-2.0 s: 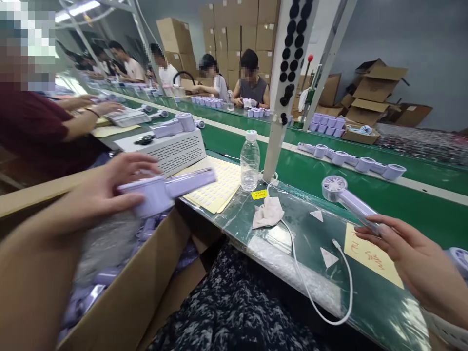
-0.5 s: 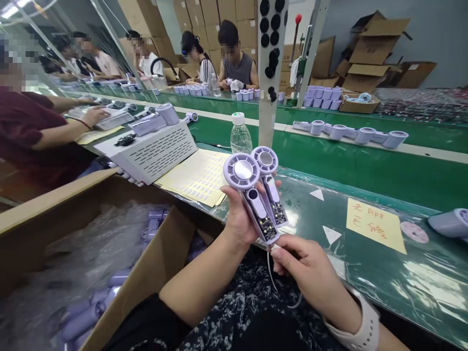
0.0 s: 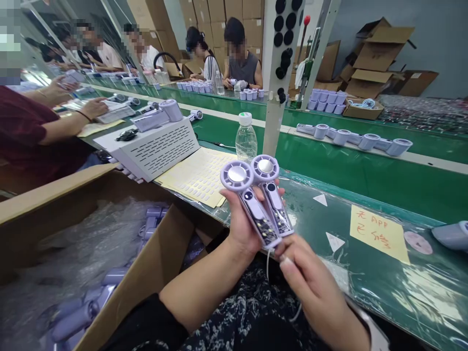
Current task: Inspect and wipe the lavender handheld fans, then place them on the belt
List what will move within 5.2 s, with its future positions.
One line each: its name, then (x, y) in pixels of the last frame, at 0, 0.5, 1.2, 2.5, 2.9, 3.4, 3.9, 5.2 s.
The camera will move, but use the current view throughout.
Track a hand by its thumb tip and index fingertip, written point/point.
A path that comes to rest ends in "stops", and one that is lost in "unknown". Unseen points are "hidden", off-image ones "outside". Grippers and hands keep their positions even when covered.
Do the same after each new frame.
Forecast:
lavender handheld fan: (246, 197) (248, 208) (222, 208) (262, 243) (278, 210) (289, 222) (284, 219) (294, 227)
lavender handheld fan: (271, 190) (273, 193) (244, 194) (288, 214) (342, 230) (327, 232) (330, 237) (342, 242)
white charging cable: (282, 302) (285, 305) hidden (365, 253) stops
left hand: (223, 184)/(262, 202) (224, 201)/(265, 211) (197, 202)/(238, 212) (260, 240)/(264, 223) (292, 235)/(290, 209) (301, 245)/(299, 225) (294, 235)/(292, 219) (303, 229)/(296, 224)
right hand: (279, 250)/(278, 269) (284, 239)/(285, 268) (288, 201)/(282, 199) (287, 245)/(279, 210) (336, 247)/(326, 229) (323, 246)/(312, 227) (326, 247)/(313, 234) (363, 234)/(324, 249)

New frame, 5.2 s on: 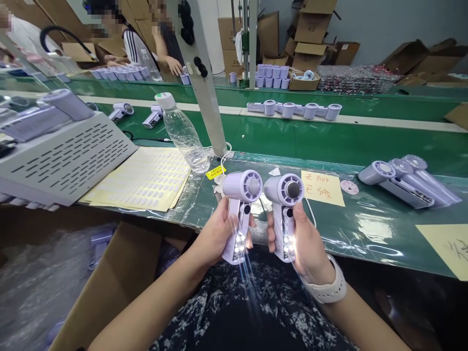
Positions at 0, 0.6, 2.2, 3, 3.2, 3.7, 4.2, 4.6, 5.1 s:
lavender handheld fan: (238, 210) (246, 220) (252, 213) (196, 220) (223, 212) (252, 239) (228, 216) (196, 233) (200, 237)
lavender handheld fan: (284, 210) (279, 227) (284, 220) (382, 226) (317, 222) (297, 237) (333, 176) (345, 184) (345, 184)
left hand: (241, 210)/(245, 206) (238, 224)/(239, 212) (253, 235)/(246, 208) (193, 185)/(192, 153) (245, 241)/(220, 174) (252, 245)/(259, 231) (218, 212)/(229, 180) (181, 208)/(223, 208) (182, 205)/(219, 233)
right hand: (297, 197)/(273, 220) (303, 208)/(269, 207) (289, 227)/(285, 204) (342, 220)/(336, 188) (297, 247)/(319, 190) (290, 238)/(301, 207) (323, 189)/(335, 168) (286, 177)/(281, 169) (224, 188)/(225, 195)

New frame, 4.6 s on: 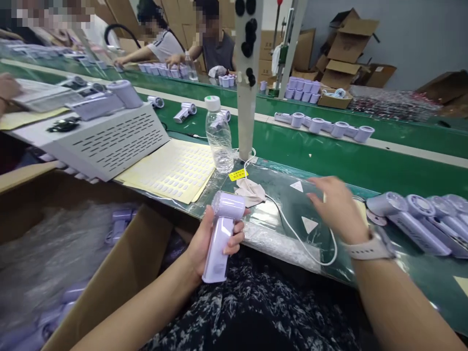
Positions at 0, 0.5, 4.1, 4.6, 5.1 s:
lavender handheld fan: (222, 232) (238, 237) hidden (381, 209) (381, 209)
lavender handheld fan: hidden hidden (51, 247) (119, 217) (216, 173)
white charging cable: (311, 255) (311, 255) (311, 255) (299, 271) (267, 301)
white wiping cloth: (250, 192) (248, 198) (238, 188) stops
left hand: (214, 205)/(248, 213) (210, 201)/(242, 237) (57, 239)/(71, 233) unknown
right hand: (311, 193)/(306, 184) (256, 194)/(256, 200) unknown

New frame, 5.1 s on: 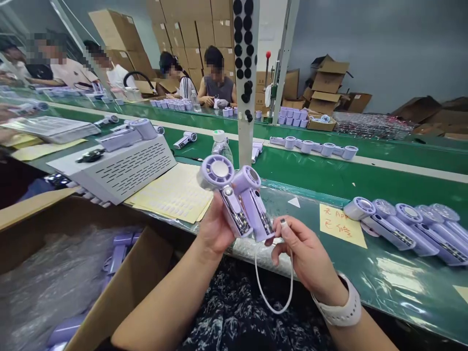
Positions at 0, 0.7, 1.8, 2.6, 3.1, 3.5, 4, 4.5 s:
lavender handheld fan: (224, 191) (224, 201) (215, 215) (258, 245) (254, 215) (256, 219) (260, 219) (261, 225)
lavender handheld fan: (252, 198) (246, 194) (239, 199) (288, 214) (309, 231) (301, 231) (307, 235) (305, 234)
white charging cable: (274, 310) (271, 307) (256, 303) (279, 227) stops
left hand: (222, 190)/(240, 186) (214, 193)/(237, 203) (187, 213)/(232, 222) (249, 251)/(254, 210) (268, 238)/(265, 214) (267, 241)/(263, 219) (267, 233)/(268, 217) (271, 238)/(270, 228)
right hand: (279, 225)/(271, 237) (274, 250)/(272, 265) (256, 247)/(256, 277) (276, 246)/(274, 219) (305, 242)/(296, 234) (298, 243)/(289, 233) (303, 246)/(293, 237) (302, 242)/(292, 240)

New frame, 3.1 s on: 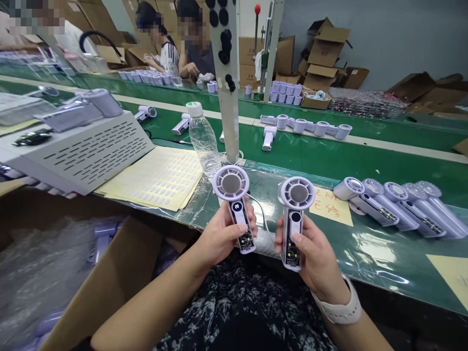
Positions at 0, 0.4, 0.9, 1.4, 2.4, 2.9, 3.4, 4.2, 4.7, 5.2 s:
lavender handheld fan: (235, 203) (237, 207) (244, 206) (244, 213) (256, 221) (250, 219) (273, 224) (290, 186) (275, 211) (227, 153)
lavender handheld fan: (295, 216) (287, 217) (293, 220) (291, 220) (295, 227) (292, 230) (311, 229) (320, 199) (322, 215) (316, 210)
left hand: (250, 227)/(249, 200) (249, 231)/(247, 206) (249, 222)/(252, 204) (254, 227)/(254, 216) (248, 223)/(252, 212) (256, 218)/(261, 217) (270, 232)/(267, 209) (290, 195)/(277, 187) (283, 211)/(273, 201) (233, 149)/(208, 124)
right hand: (291, 229)/(282, 220) (284, 230)/(275, 219) (288, 232)/(279, 223) (288, 228)/(278, 226) (304, 219)/(288, 218) (299, 216)/(282, 230) (322, 219)/(311, 204) (327, 188)/(312, 179) (312, 228)/(330, 181) unknown

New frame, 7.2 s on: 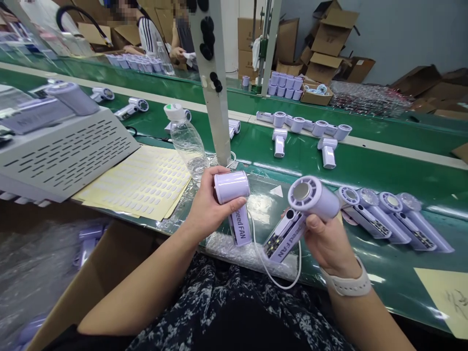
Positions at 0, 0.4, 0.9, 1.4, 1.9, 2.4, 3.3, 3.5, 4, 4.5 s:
lavender handheld fan: (234, 201) (379, 182) (413, 206) (441, 226) (441, 226) hidden hidden hidden hidden hidden
lavender handheld fan: (301, 214) (405, 247) (418, 239) (432, 232) (332, 218) (272, 218) (173, 216) (161, 226) (197, 217) (234, 214)
lavender handheld fan: (279, 141) (279, 141) (289, 139) (323, 143) (236, 184) (209, 209) stops
lavender handheld fan: (328, 151) (328, 151) (328, 151) (339, 152) (258, 201) (211, 215) stops
left hand: (247, 201)/(228, 175) (310, 208)/(311, 179) (308, 157)/(301, 150) (332, 164)/(322, 156) (233, 217)/(233, 205) (143, 193)/(149, 188) (176, 216)/(193, 212) (156, 224)/(184, 221) (178, 225)/(199, 200) (164, 196)/(166, 198)
right hand: (306, 218)/(296, 198) (403, 241)/(378, 226) unknown

